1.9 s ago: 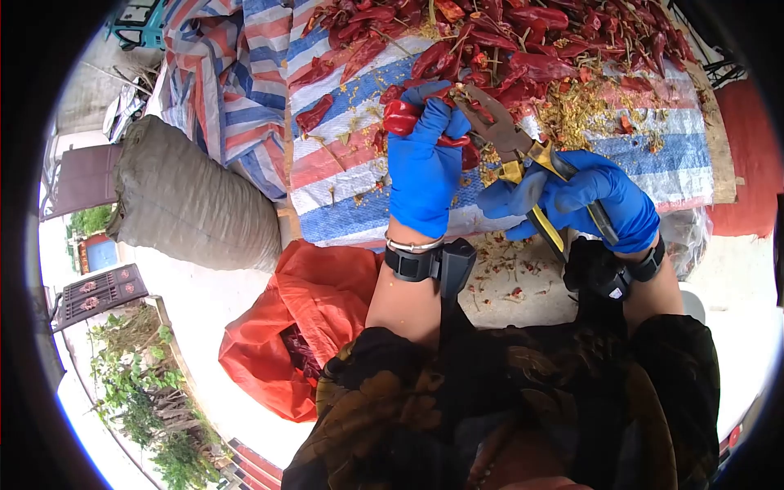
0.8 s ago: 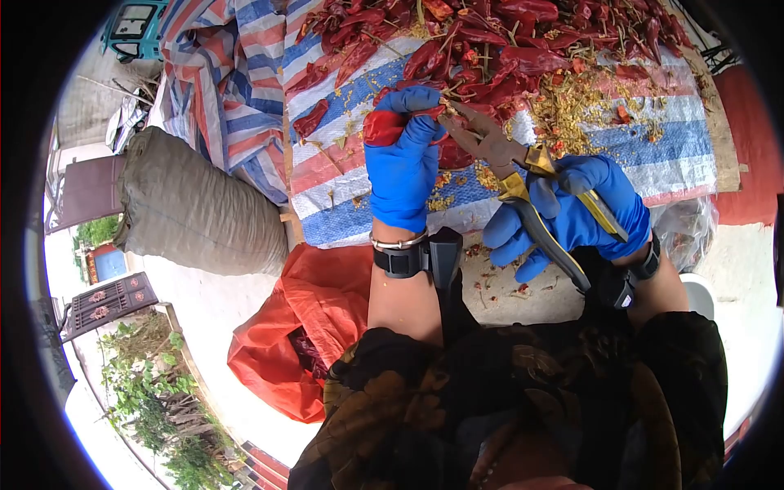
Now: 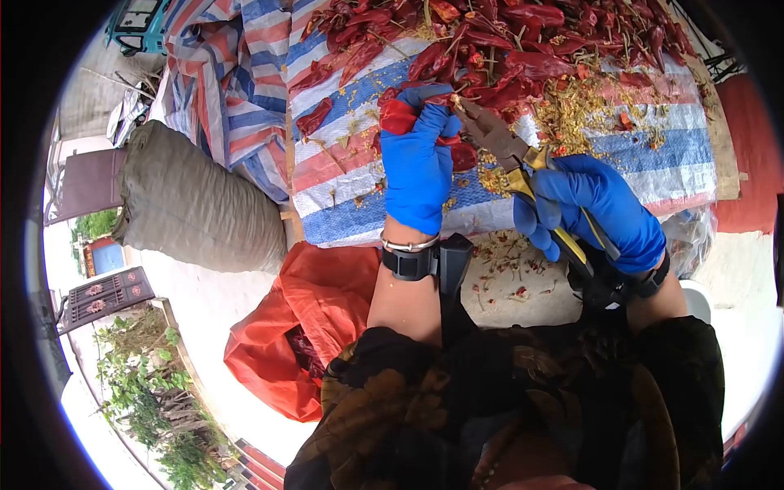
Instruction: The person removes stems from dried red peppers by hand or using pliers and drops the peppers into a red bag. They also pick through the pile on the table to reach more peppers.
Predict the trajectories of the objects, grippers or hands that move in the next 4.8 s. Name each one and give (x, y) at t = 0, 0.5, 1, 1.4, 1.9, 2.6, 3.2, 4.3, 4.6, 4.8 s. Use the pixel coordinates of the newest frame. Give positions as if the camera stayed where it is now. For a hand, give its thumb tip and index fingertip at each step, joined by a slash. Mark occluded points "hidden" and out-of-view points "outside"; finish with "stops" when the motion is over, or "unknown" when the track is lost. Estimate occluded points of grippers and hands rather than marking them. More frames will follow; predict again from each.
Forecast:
yellow-and-black pliers: (512, 152) (521, 151) (647, 100) (663, 114) stops
bunch of dried red peppers: (401, 115) (384, 120) (410, 122) (417, 123) (458, 120) (472, 131) (433, 132) (435, 125) (439, 131) (437, 133)
dried red pepper: (539, 65) (539, 65) (539, 65) (539, 65) (543, 62) (510, 104) hidden hidden hidden hidden
long dried red pepper: hidden hidden hidden hidden hidden hidden hidden (471, 106) (474, 104) (461, 127)
left hand: (439, 101)/(437, 91) (397, 101)/(403, 90) (426, 108)/(428, 96) (415, 98)/(434, 96) (492, 114)/(496, 105) (514, 132)/(492, 117) (438, 102)/(440, 93) (476, 115)/(461, 90) (446, 110)/(445, 88) (433, 106)/(437, 92)
right hand: (545, 170)/(546, 212) (573, 169)/(543, 211) (649, 130)/(656, 123) (661, 112)/(666, 94) (561, 86)/(563, 65) (529, 125)/(532, 76) (534, 111)/(506, 75) (526, 107)/(533, 76) (563, 87)/(530, 84) (526, 117)/(525, 88)

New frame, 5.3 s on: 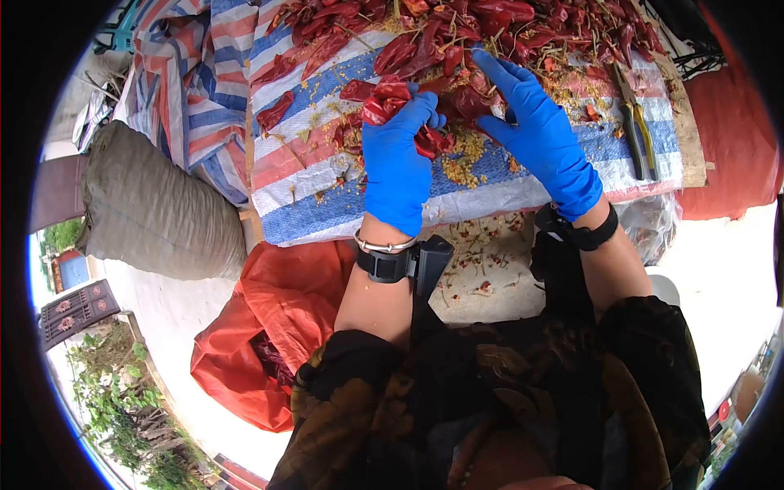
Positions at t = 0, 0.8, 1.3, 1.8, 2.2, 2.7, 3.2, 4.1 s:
bunch of dried red peppers: (394, 113) (423, 105) (468, 115) (480, 120) (476, 141) (492, 153) (406, 117) (420, 119)
left hand: (426, 100)/(417, 87) (474, 108)/(441, 85) (508, 127)/(488, 106) (514, 132)/(489, 104) (504, 140)/(487, 115) (499, 137)/(498, 124) (407, 92)/(413, 83) (416, 89)/(426, 71)
right hand: (487, 114)/(482, 62) (484, 125)/(485, 97) (509, 95)/(505, 91) (517, 92)/(511, 87) (517, 95)/(500, 99) (516, 98)/(511, 104) (533, 103)/(540, 92) (512, 89)/(521, 73)

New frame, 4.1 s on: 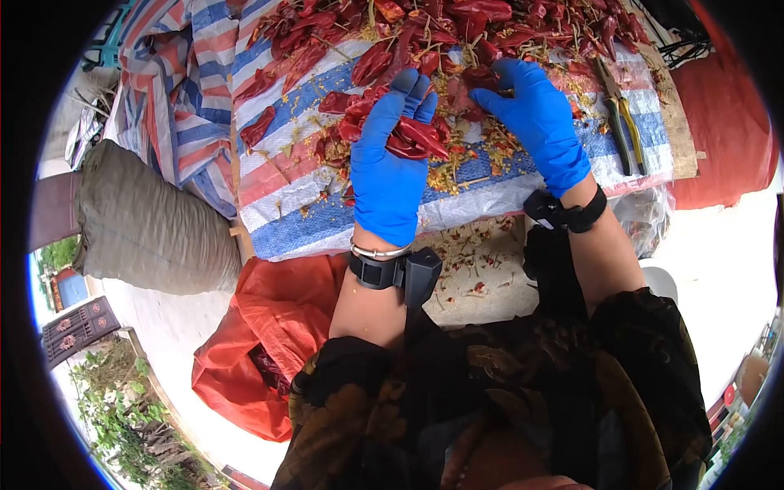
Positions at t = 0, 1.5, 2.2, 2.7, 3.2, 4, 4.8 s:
bunch of dried red peppers: (394, 131) (436, 141) (441, 141) (420, 136) (389, 122) (395, 115) (417, 122)
dried red pepper: (480, 81) (476, 137) hidden hidden hidden hidden hidden
dried red pepper: hidden hidden hidden (487, 50) (487, 50) (455, 114) (469, 121)
left hand: (387, 101)/(399, 81) (480, 156)/(472, 128) (495, 147)/(472, 128) (470, 131)/(449, 118) (394, 97)/(401, 85) (440, 124)/(429, 92) (463, 125)/(451, 106)
right hand: (491, 92)/(499, 74) (495, 100)/(473, 103) (496, 107)/(496, 100) (525, 72)/(510, 73) (506, 82)/(496, 54) (499, 88)/(472, 74) (486, 99)/(480, 90)

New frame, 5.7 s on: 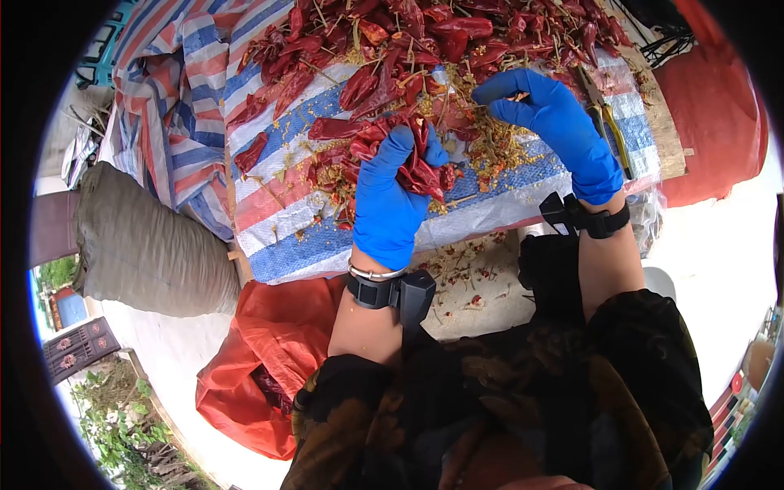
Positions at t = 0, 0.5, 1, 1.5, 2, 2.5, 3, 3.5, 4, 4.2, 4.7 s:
yellow-and-black pliers: (598, 107) (598, 107) (598, 107) (598, 107) (598, 107) (598, 107) (598, 107) (598, 109) (606, 115) (603, 74) (496, 151)
bunch of dried red peppers: (402, 153) (395, 144) (395, 147) (391, 153) (411, 162) (394, 151) (410, 149) (370, 157) (373, 164) (367, 167) (354, 162)
dried red pepper: hidden hidden hidden (481, 87) (463, 123) (441, 126) (449, 134) hidden hidden hidden hidden
left hand: (396, 132)/(417, 115) (394, 124)/(414, 108) (395, 130)/(404, 113) (394, 137)/(398, 119) (450, 166)/(429, 127) (442, 151)/(417, 135) (450, 152)/(433, 135) (403, 147)/(397, 142) (403, 158)/(396, 150) (400, 160)/(390, 149) (393, 156)/(372, 136)
right hand: (503, 98)/(492, 87) (505, 78)/(487, 53) (504, 73)/(493, 51) (502, 81)/(487, 54) (479, 106)/(453, 89) (464, 126)/(442, 104) (472, 121)/(459, 118) (617, 118)/(619, 106) (622, 122)/(626, 111) (605, 115)/(605, 106) (542, 212)/(470, 206)

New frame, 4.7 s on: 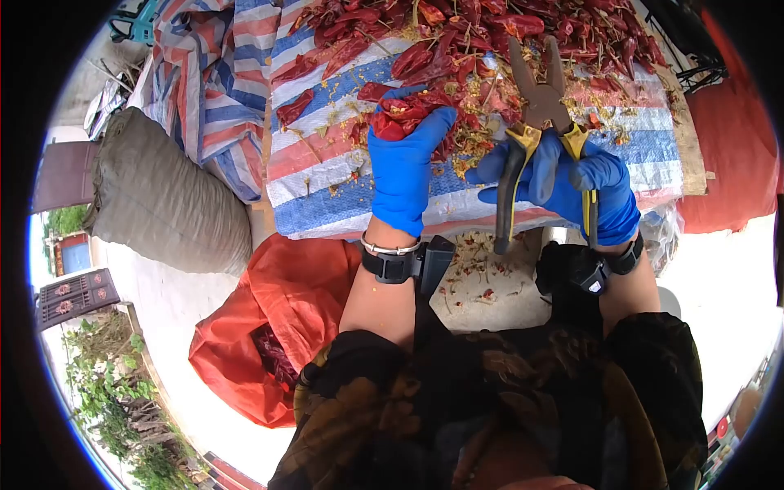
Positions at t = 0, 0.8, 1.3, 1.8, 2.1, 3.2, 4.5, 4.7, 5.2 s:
yellow-and-black pliers: (546, 120) (499, 130) (501, 134) (497, 150) (495, 151) (497, 154) (510, 159) (509, 164) (501, 155)
bunch of dried red peppers: (410, 115) (394, 111) (398, 119) (396, 136) (399, 137) (391, 118) (391, 123) (389, 124) (380, 116)
left hand: (448, 114)/(430, 96) (436, 102)/(410, 82) (439, 113)/(417, 89) (418, 125)/(417, 105) (417, 127)/(422, 107) (419, 116)/(408, 89) (434, 131)/(425, 105) (427, 130)/(420, 106) (428, 121)/(416, 99)
right hand: (587, 169)/(522, 161) (549, 158)/(496, 175) (553, 158)/(489, 177) (544, 159)/(518, 199) (529, 139)/(527, 194) (527, 152)/(514, 210) (544, 139)/(562, 203) (542, 147)/(553, 211) (540, 135)/(522, 207)

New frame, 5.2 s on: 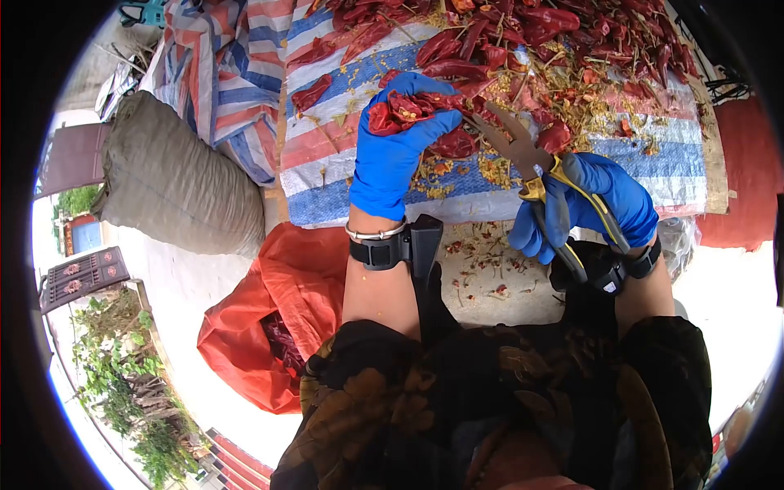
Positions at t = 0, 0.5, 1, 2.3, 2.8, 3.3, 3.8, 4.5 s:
yellow-and-black pliers: (535, 165) (532, 157) (536, 167) (649, 127) stops
bunch of dried red peppers: (405, 111) (416, 119) (376, 101) (439, 122) (472, 135) (362, 114) (342, 117) (452, 119)
plump dried red pepper: (554, 137) (554, 137) (554, 137) (553, 134) (524, 142) hidden hidden hidden
wide dried red pepper: (454, 145) (454, 145) (454, 145) (454, 145) (454, 145) (454, 145) (444, 134) (494, 113)
left hand: (457, 119)/(445, 95) (459, 119)/(456, 99) (419, 105)/(409, 88) (447, 107)/(446, 89) (500, 136)/(497, 113) (331, 101)/(355, 79) (327, 102)/(338, 85) (479, 129)/(468, 104)
right hand: (581, 150)/(553, 224) (571, 137)/(573, 210) (567, 157)/(578, 224) (567, 136)/(552, 111) (543, 154)/(533, 98) (517, 143)/(506, 109) (474, 149)/(452, 113) (497, 132)/(514, 126)

